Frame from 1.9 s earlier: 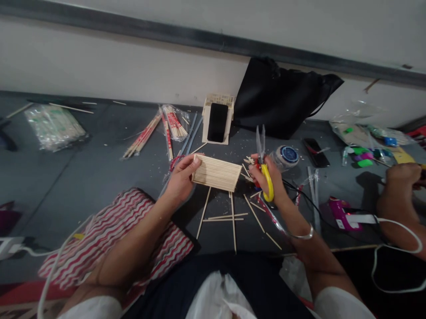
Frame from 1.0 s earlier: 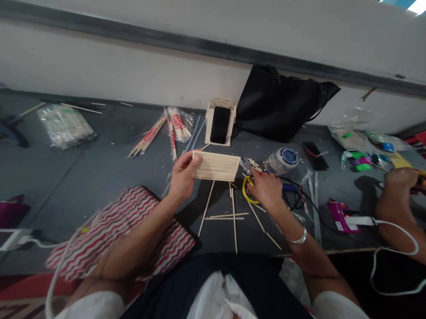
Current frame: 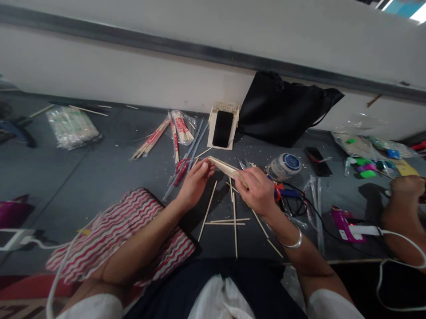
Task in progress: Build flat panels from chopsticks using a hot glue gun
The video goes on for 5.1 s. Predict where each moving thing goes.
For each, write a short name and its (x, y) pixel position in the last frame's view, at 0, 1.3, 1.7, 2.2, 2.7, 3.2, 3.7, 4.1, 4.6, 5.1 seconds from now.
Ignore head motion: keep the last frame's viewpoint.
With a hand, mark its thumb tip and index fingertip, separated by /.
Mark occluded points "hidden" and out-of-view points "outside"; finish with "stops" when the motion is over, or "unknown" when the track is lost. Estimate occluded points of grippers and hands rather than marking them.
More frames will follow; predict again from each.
flat chopstick panel: (224, 167) (227, 175) (233, 180) (232, 179) (233, 178) (230, 175) (229, 174) (226, 171) (228, 169) (229, 169)
left hand: (210, 162)/(213, 159) (212, 166)/(215, 166) (221, 174)/(221, 176) (221, 172)/(216, 177) (221, 181)/(223, 176) (216, 178)/(218, 173) (217, 172)/(215, 173) (216, 171)/(212, 171) (214, 181)/(214, 157) (216, 186)/(216, 156)
right hand: (236, 176)/(231, 175) (244, 175)/(244, 176) (247, 171)/(248, 175) (249, 175)/(245, 173) (248, 176)/(246, 173) (245, 175)/(242, 173) (241, 177)/(243, 175) (243, 177)/(241, 171) (246, 174)/(244, 167) (247, 174)/(246, 167)

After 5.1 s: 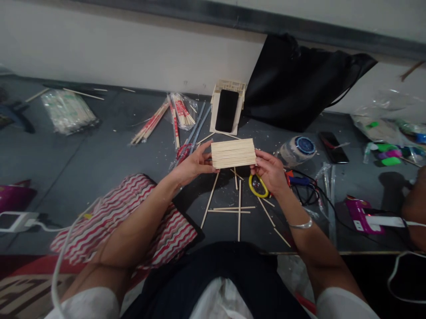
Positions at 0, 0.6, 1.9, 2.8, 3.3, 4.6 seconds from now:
flat chopstick panel: (234, 153) (236, 151) (219, 156) (235, 172) stops
clear and red chopstick wrapper: (180, 158) (180, 158) (180, 158) (180, 158) (180, 158) (204, 188)
left hand: (219, 172)/(219, 140) (217, 167)/(220, 142) (204, 162)/(206, 146) (269, 198)/(252, 186) (269, 204)/(255, 190) (225, 158)/(220, 159)
right hand: (253, 160)/(252, 152) (256, 158)/(254, 150) (315, 100)/(310, 101) (318, 47)/(304, 40) (286, 56)/(293, 41) (234, 157)/(230, 159)

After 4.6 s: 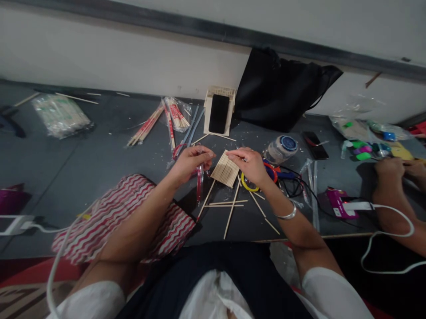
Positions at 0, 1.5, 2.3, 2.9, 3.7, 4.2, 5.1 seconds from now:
flat chopstick panel: (226, 168) (226, 168) (226, 171) (218, 167) (211, 157) (198, 140) (197, 139)
clear and red chopstick wrapper: (200, 183) hidden (188, 186) stops
left hand: (218, 156)/(213, 157) (216, 176)/(215, 164) (220, 171)/(215, 175) (215, 158)/(210, 161) (206, 149)/(207, 152) (189, 135)/(197, 138) (187, 134)/(190, 137)
right hand: (227, 155)/(223, 158) (240, 154)/(231, 147) (233, 154)/(231, 154) (240, 158)/(238, 158) (236, 149)/(237, 151) (217, 167)/(216, 166) (293, 172)/(293, 188)

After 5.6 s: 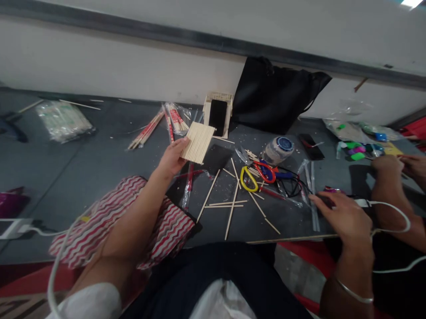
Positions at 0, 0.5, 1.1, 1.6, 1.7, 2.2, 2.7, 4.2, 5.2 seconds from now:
flat chopstick panel: (198, 143) (204, 151) (177, 155) (198, 160) (205, 163) (204, 160) (211, 161) stops
short wooden chopstick: (223, 139) (223, 139) (223, 139) (218, 137) (219, 139) (210, 176) (212, 173) (215, 182) (215, 182)
long wooden chopstick: (208, 196) (207, 200) (233, 212) stops
clear and red chopstick wrapper: (189, 183) (189, 183) (189, 183) (189, 183) (189, 183) (189, 183) (189, 183) hidden (243, 191)
clear and red chopstick wrapper: hidden hidden hidden hidden hidden hidden hidden (165, 163) (136, 163)
left hand: (192, 137)/(190, 141) (199, 149)/(200, 147) (175, 150)/(174, 145) (198, 154)/(197, 149) (205, 156)/(204, 151) (195, 153)/(198, 147) (197, 154)/(197, 151) (150, 169)/(151, 172) (205, 164)/(211, 162)

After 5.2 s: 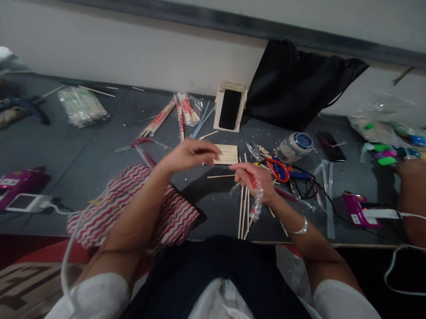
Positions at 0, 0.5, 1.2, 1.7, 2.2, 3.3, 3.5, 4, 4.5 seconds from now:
clear and red chopstick wrapper: (254, 188) (259, 184) (258, 176) (314, 186) (311, 208) hidden hidden hidden hidden
clear and red chopstick wrapper: (145, 151) (155, 165) (163, 159) (178, 149) (199, 146) hidden hidden hidden hidden
left hand: (214, 157)/(220, 155) (147, 151)/(148, 150) (164, 159)/(165, 157) (170, 150)/(168, 153) (210, 145)/(213, 142) (214, 149)/(215, 147) (207, 148)/(207, 143) (204, 153)/(206, 146) (208, 149)/(207, 143)
right hand: (235, 169)/(226, 169) (237, 165)/(230, 167) (239, 164)/(234, 158) (275, 166)/(274, 169) (290, 188)/(290, 192) unknown

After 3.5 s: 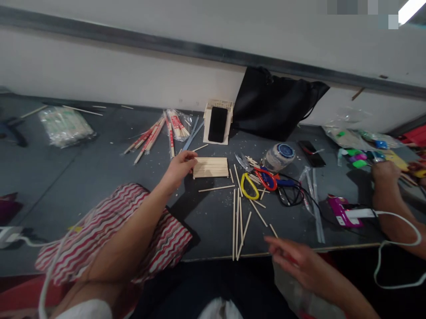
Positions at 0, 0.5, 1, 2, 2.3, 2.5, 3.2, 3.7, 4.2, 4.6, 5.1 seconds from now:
flat chopstick panel: (211, 167) (211, 168) (212, 169) (219, 172) (213, 173) (211, 169) (210, 179) (211, 182) (214, 184) stops
scissors with yellow and red handles: (254, 176) (254, 176) (254, 176) (254, 176) (254, 176) (254, 176) (262, 163) (246, 152) (248, 159) stops
left hand: (199, 162)/(198, 157) (196, 167)/(198, 160) (200, 163)/(198, 157) (221, 173)/(223, 166) (215, 166)/(218, 163) (211, 163)/(215, 161) (211, 169)/(218, 168) (213, 171)/(220, 167) (215, 175)/(219, 170) stops

